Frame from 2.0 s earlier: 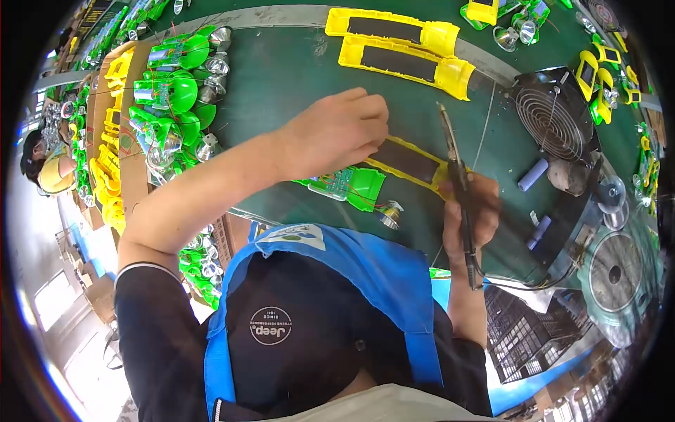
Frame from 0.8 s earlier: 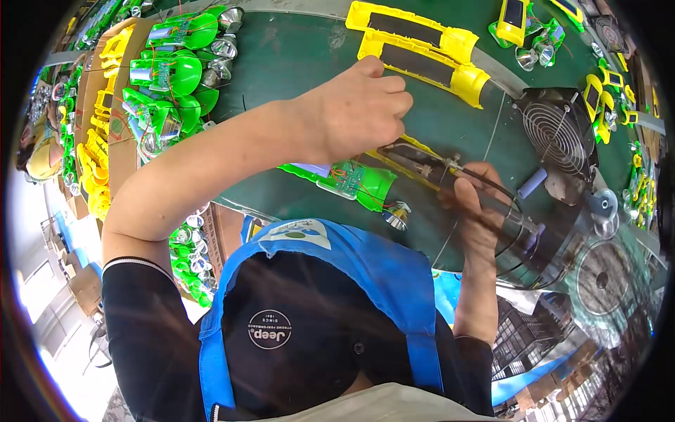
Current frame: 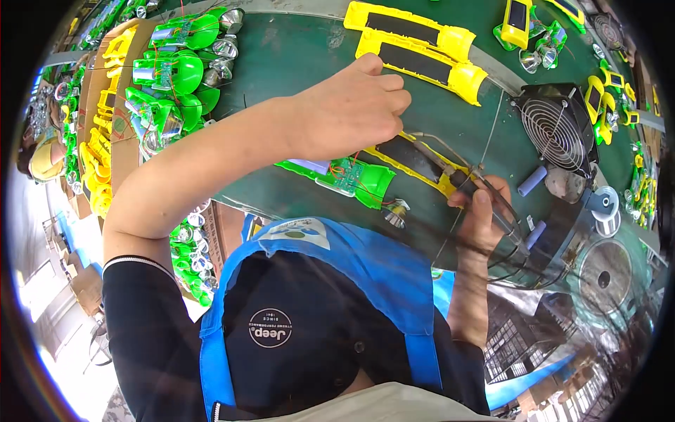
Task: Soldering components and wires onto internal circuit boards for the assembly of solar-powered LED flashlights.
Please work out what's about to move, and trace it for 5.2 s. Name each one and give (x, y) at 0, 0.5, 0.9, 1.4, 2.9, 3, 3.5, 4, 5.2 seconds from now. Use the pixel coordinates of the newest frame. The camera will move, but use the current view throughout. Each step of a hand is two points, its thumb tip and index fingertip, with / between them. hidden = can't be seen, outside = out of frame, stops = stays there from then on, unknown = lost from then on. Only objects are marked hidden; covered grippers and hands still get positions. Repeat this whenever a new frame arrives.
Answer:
soldering iron: (470, 188) (473, 191) (477, 189) (463, 156) (485, 203) (479, 199) (476, 199) (478, 201) (448, 216)
yellow solar panel housing: (413, 161) (415, 159) (415, 158) (399, 155) (397, 158) (397, 158) (394, 158) (388, 155) (388, 155)
green flashlight housing with circuit board: (340, 176) (340, 176) (340, 176) (340, 176) (340, 176) (340, 176) (340, 176) (340, 176) (358, 190)
left hand: (372, 132)/(368, 132) (370, 130)/(369, 131) (364, 133)/(367, 127) (401, 179)/(406, 177) (390, 166)/(392, 166) (390, 166)/(392, 167) (386, 172)/(394, 168) (299, 161)/(315, 141) (349, 185)/(347, 187)
right hand: (478, 189)/(479, 180) (485, 204)/(485, 190) (487, 202)/(490, 188) (478, 173)/(478, 153) (493, 217)/(496, 202) (477, 217)/(490, 198) (484, 220)/(486, 192) (489, 211)/(490, 195) (450, 210)/(450, 196)

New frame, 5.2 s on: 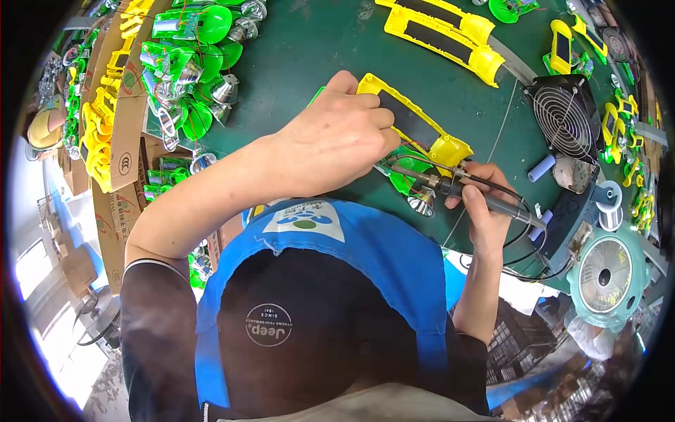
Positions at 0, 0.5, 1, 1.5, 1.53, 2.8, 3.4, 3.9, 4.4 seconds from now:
soldering iron: (464, 192) (476, 188) (519, 127) (517, 155) (519, 156) (490, 113) (485, 198) (472, 194) (473, 196)
yellow solar panel housing: (411, 121) (411, 121) (412, 139) outside outside outside stops
green flashlight housing with circuit board: (378, 156) (381, 154) (380, 160) (441, 27) (461, 9) outside stops
yellow solar panel housing: (443, 43) (443, 43) (443, 43) (462, 97) (464, 99) (420, 83) stops
green flashlight housing with circuit board: hidden hidden hidden hidden hidden (396, 123) (416, 125) (408, 118) (403, 117)
left hand: (368, 151)/(367, 151) (368, 151)/(370, 150) (377, 124)/(384, 105) (385, 56)/(375, 3) (412, 32)/outside (386, 157)/(369, 88) (421, 112)/(427, 100) (401, 125)/(408, 118) (403, 124)/(407, 116)
right hand: (467, 184)/(465, 173) (493, 194)/(487, 176) (513, 139)/(529, 123) (503, 149)/(522, 143) (504, 155)/(523, 148) (483, 120)/(496, 104) (496, 213)/(495, 198) (480, 196)/(483, 191) (470, 197)/(479, 195)

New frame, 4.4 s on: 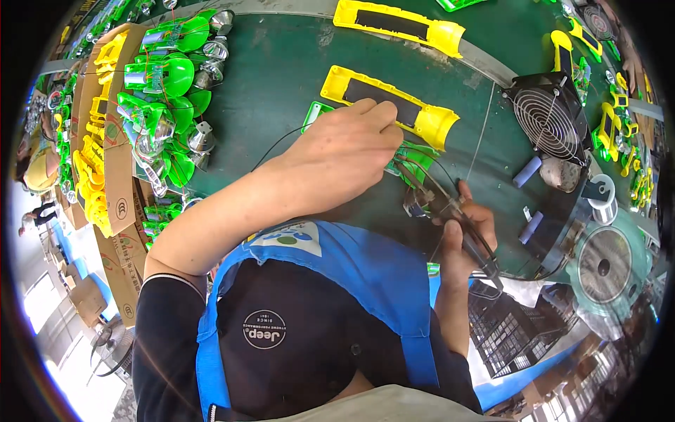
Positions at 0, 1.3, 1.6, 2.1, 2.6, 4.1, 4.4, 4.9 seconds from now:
soldering iron: (454, 214) (500, 163) (502, 153) (458, 121) (476, 175) (460, 178) (459, 177) (473, 181)
yellow solar panel housing: (388, 104) (388, 104) (388, 104) (383, 101) (408, 146) stops
green flashlight housing with circuit board: (374, 145) (378, 145) (377, 145) (354, 169) stops
left hand: (375, 152)/(378, 145) (373, 153)/(380, 144) (369, 157)/(376, 146) (421, 182)/(431, 175) (358, 114)/(354, 112) (369, 129)/(368, 127) stops
right hand: (449, 216)/(460, 211) (506, 182)/(516, 169) (509, 173)/(518, 160) (449, 131)/(467, 114) (479, 179)/(484, 169) (457, 170)/(460, 164) (456, 172)/(461, 166) (484, 188)/(482, 176)

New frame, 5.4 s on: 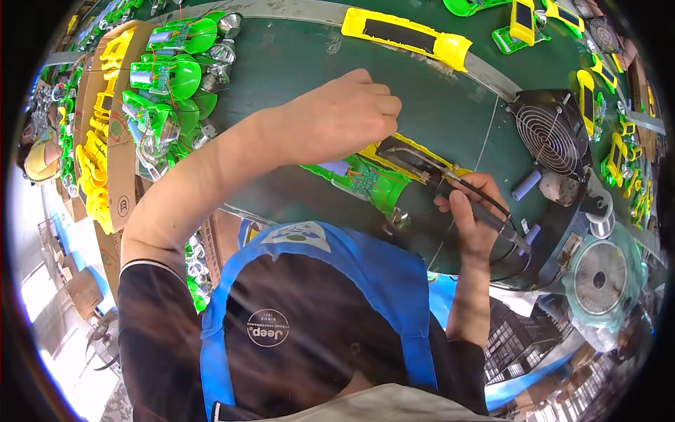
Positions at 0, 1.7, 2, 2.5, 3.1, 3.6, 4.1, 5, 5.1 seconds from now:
soldering iron: (456, 194) (493, 189) (486, 199) (483, 201) (477, 197) (467, 194) (481, 198) (453, 220) (452, 221)
yellow solar panel housing: (411, 160) (390, 155) stops
green flashlight housing with circuit board: (356, 178) (356, 178) (356, 178) (356, 178) (356, 178) (356, 178) (356, 178) (361, 195) (360, 194)
left hand: (370, 137)/(371, 135) (387, 176)/(398, 166) (387, 172)/(394, 164) (387, 172)/(393, 164) (386, 172)/(392, 163) (388, 174)/(393, 166) (330, 196)/(336, 188) (352, 190)/(353, 190) (352, 191)/(352, 190)
right hand: (453, 190)/(458, 183) (508, 198)/(500, 182) (478, 193)/(479, 184) (473, 196)/(477, 186) (469, 217)/(488, 198) (471, 216)/(478, 190) (491, 215)/(493, 194) (455, 214)/(453, 200) (453, 215)/(452, 200)

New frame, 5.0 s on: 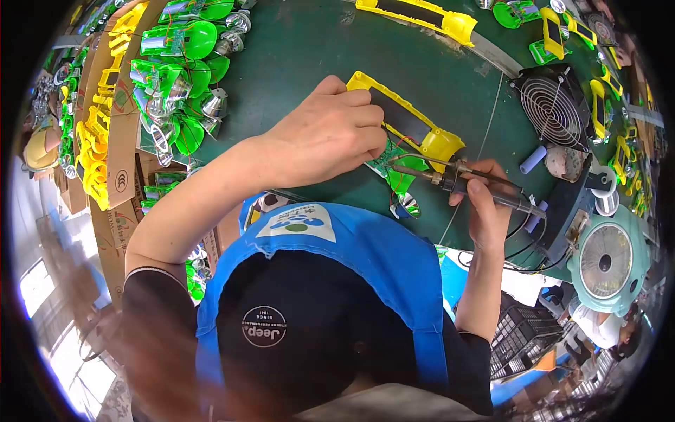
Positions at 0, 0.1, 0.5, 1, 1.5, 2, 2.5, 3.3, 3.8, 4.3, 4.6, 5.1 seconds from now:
soldering iron: (466, 188) (465, 189) (461, 190) (472, 192) (481, 191) (516, 100) (504, 142) (456, 138) (470, 105) (539, 242) (481, 192) (466, 185)
yellow solar panel housing: (404, 118) (404, 118) (404, 118) (404, 118) (404, 118) (389, 138) outside outside stops
green flashlight housing with circuit board: (374, 156) (374, 156) (374, 155) (376, 155) (382, 150) (371, 166) outside outside stops
yellow solar panel housing: (415, 13) (415, 13) (415, 13) (415, 13) (415, 13) (415, 13) (438, 122) (408, 138) (402, 82) (410, 81) stops
green flashlight housing with circuit board: hidden hidden hidden hidden hidden outside outside outside (327, 111) (406, 122) (407, 129) (396, 121)
left hand: (365, 152)/(366, 151) (365, 153)/(365, 151) (364, 153)/(365, 150) (366, 151)/(366, 150) (370, 146)/(371, 143) (339, 162)/(360, 127) (396, 9)/outside outside (346, 148)/(338, 79) (396, 103)/(416, 89) (409, 106)/(410, 89) (396, 129)/(403, 124)
right hand: (469, 180)/(465, 168) (467, 182)/(464, 168) (463, 183)/(462, 170) (480, 191)/(474, 177) (499, 195)/(489, 179) (507, 104)/(522, 92) (492, 137)/(511, 126) (439, 146)/(455, 137) (450, 95)/(472, 78) (545, 253)/(549, 243) (492, 200)/(487, 188) (472, 191)/(475, 185)

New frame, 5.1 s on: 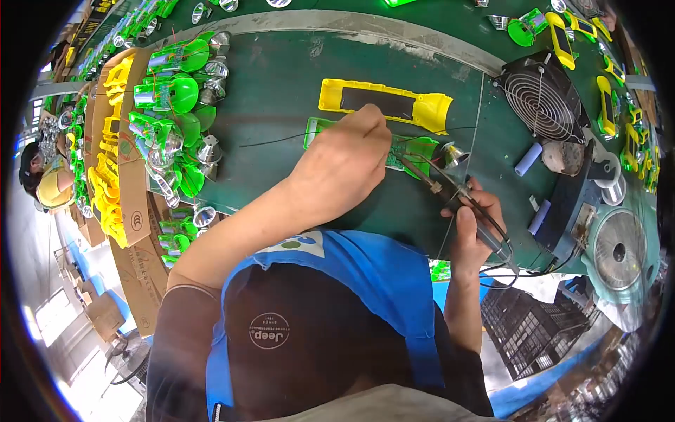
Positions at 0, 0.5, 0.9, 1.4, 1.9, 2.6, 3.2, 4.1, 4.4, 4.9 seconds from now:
soldering iron: (456, 200) (456, 204) (463, 200) (480, 181) (445, 117) (464, 153) (459, 156) (473, 164) (472, 159) (476, 129)
yellow solar panel housing: (384, 103) (384, 103) (384, 103) (384, 103) (390, 105) (399, 139) (396, 140) (401, 137) (401, 137) (408, 136)
green flashlight housing with circuit board: (374, 148) (373, 147) (374, 147) (367, 150) (339, 163) stops
left hand: (377, 155)/(381, 150) (378, 152)/(380, 148) (377, 151)/(380, 148) (367, 155)/(369, 147) (368, 117)/(367, 117) (359, 124)/(357, 120) (353, 126)/(356, 119) (356, 120)/(353, 118) (358, 121)/(353, 118) (380, 165)/(382, 161)
right hand: (461, 206)/(465, 199) (456, 205)/(463, 200) (471, 205)/(473, 196) (484, 195)/(496, 183) (431, 121)/(448, 101) (458, 139)/(453, 138) (446, 146)/(448, 142) (480, 167)/(481, 157) (480, 166)/(482, 154) (489, 141)/(486, 128)

